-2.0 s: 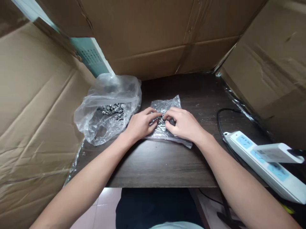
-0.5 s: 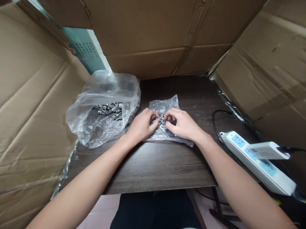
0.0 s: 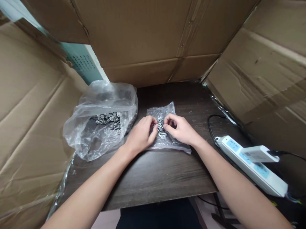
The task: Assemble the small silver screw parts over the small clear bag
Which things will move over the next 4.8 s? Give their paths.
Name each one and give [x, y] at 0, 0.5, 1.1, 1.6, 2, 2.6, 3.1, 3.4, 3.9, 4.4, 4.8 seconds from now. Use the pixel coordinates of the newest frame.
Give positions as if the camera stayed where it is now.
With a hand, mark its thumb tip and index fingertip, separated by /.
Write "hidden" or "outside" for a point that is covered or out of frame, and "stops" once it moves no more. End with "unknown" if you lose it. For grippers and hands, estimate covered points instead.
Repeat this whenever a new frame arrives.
left hand: [156, 127]/[157, 125] [158, 126]/[158, 125] [157, 125]/[157, 124] [158, 124]/[157, 124] [156, 122]/[155, 121] [156, 122]/[157, 115] [154, 123]/[156, 113] [154, 123]/[155, 113] [154, 122]/[155, 113] [156, 123]/[157, 114] [158, 124]/[158, 114]
right hand: [165, 125]/[166, 126] [164, 123]/[167, 122] [162, 123]/[163, 122] [162, 122]/[160, 120] [161, 128]/[159, 129] [161, 129]/[159, 129] [160, 130]/[158, 130] [160, 130]/[159, 131] [158, 129]/[157, 131] [161, 122]/[162, 119] [161, 121]/[161, 120]

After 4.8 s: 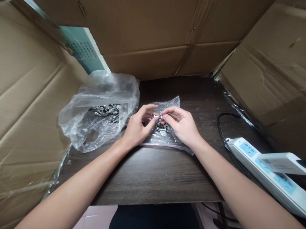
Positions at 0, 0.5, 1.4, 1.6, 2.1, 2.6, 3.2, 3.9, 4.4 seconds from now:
left hand: [158, 118]/[158, 107] [160, 119]/[162, 112] [159, 118]/[159, 112] [159, 119]/[159, 112] [160, 119]/[157, 113] [159, 118]/[156, 113] stops

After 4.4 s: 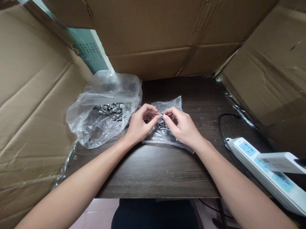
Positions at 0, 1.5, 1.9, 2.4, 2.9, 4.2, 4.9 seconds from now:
small silver screw: [161, 115] [165, 118] [161, 121] [161, 124] [163, 123] [163, 118] [161, 118]
small silver nut: [163, 115] [167, 118] [163, 122] [164, 125] [166, 123] [166, 118] [165, 118]
left hand: [162, 117]/[157, 113] [165, 120]/[161, 113] [161, 122]/[158, 111] [161, 125]/[160, 112] [163, 123]/[162, 113] [163, 121]/[164, 116] [158, 121]/[160, 118]
right hand: [164, 117]/[163, 116] [166, 118]/[174, 127] [163, 123]/[166, 125] [165, 126]/[165, 127] [164, 126]/[168, 128] [167, 117]/[167, 122] [167, 115]/[168, 123]

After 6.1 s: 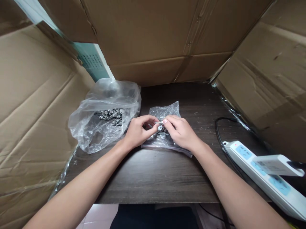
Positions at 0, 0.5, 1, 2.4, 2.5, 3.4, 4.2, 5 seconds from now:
right hand: [164, 120]/[167, 130] [164, 121]/[163, 126] [164, 120]/[164, 126] [163, 124]/[161, 124] [163, 125]/[161, 124] [164, 120]/[164, 128] [167, 124]/[163, 125] [167, 125]/[162, 125]

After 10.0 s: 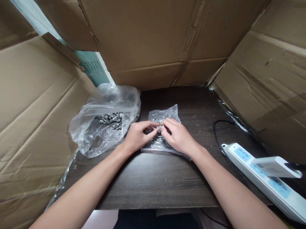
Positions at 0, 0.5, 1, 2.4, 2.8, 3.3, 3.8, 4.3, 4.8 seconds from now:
right hand: [162, 127]/[161, 131] [162, 128]/[161, 132] [163, 128]/[161, 127] [170, 127]/[161, 127] [169, 129]/[162, 127] stops

